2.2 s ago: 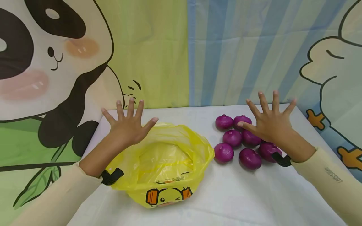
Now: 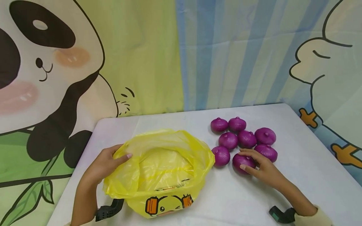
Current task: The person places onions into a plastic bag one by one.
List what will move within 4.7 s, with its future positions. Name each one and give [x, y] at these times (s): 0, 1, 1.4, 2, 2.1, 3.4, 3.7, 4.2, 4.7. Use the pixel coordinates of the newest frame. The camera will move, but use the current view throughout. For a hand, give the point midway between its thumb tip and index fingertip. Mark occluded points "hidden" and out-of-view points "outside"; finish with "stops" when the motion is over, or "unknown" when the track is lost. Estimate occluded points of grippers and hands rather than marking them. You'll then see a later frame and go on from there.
purple onion: [244, 163] [244, 160] [244, 151] [233, 138] [230, 137] [192, 124] [185, 120] [176, 122] [162, 142]
left hand: [128, 151] [126, 152] [126, 152] [128, 154] [128, 154] [130, 152] [131, 153] [134, 154] [137, 155]
right hand: [239, 161] [239, 159] [240, 151] [230, 138] [227, 136] [188, 122] [180, 119] [171, 122] [156, 142]

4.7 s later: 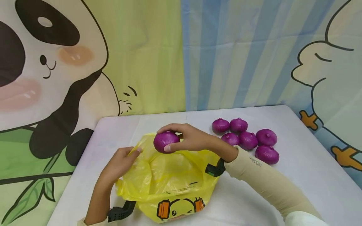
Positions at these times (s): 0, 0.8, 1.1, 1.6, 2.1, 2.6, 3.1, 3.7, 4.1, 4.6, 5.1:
purple onion: [166, 142] [165, 166] [165, 169] stops
right hand: [160, 142] [157, 168] [157, 173] [157, 174] [158, 174] [158, 175] [163, 170] [179, 165] [193, 158] [209, 149] [219, 150]

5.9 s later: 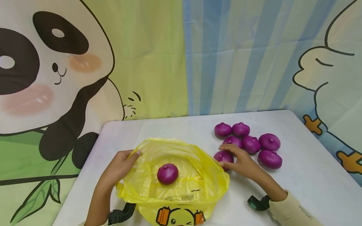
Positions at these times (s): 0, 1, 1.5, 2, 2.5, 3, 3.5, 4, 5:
purple onion: [223, 159] [224, 158] [225, 153] [223, 144] [219, 140] [210, 138] [197, 133] [186, 140] [179, 162]
right hand: [219, 157] [218, 159] [218, 155] [218, 143] [215, 139] [205, 138] [191, 135] [181, 141] [173, 165]

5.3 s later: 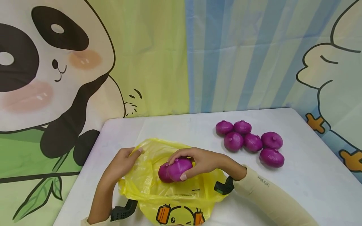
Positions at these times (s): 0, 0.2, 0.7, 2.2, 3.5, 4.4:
right hand: [174, 172] [175, 168] [177, 168] [182, 175] [179, 173] [185, 161]

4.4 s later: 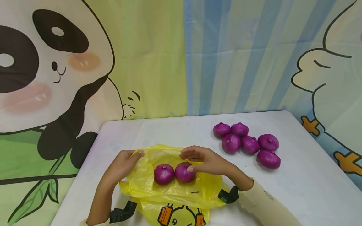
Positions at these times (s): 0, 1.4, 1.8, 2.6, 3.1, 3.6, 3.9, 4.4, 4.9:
purple onion: [231, 143] [231, 143] [231, 143] [224, 145] [222, 146] [221, 146] [219, 142] [214, 137] [210, 134]
right hand: [183, 162] [216, 140] [226, 137] [218, 141] [215, 145] [214, 144] [211, 140] [207, 135] [203, 133]

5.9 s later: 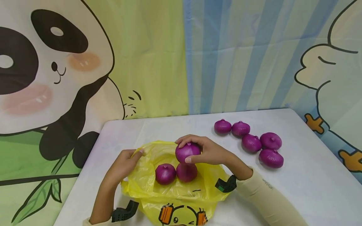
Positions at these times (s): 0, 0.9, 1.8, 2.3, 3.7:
purple onion: [188, 153] [184, 156] [184, 163] stops
right hand: [182, 156] [176, 158] [177, 164] [177, 166] [186, 163]

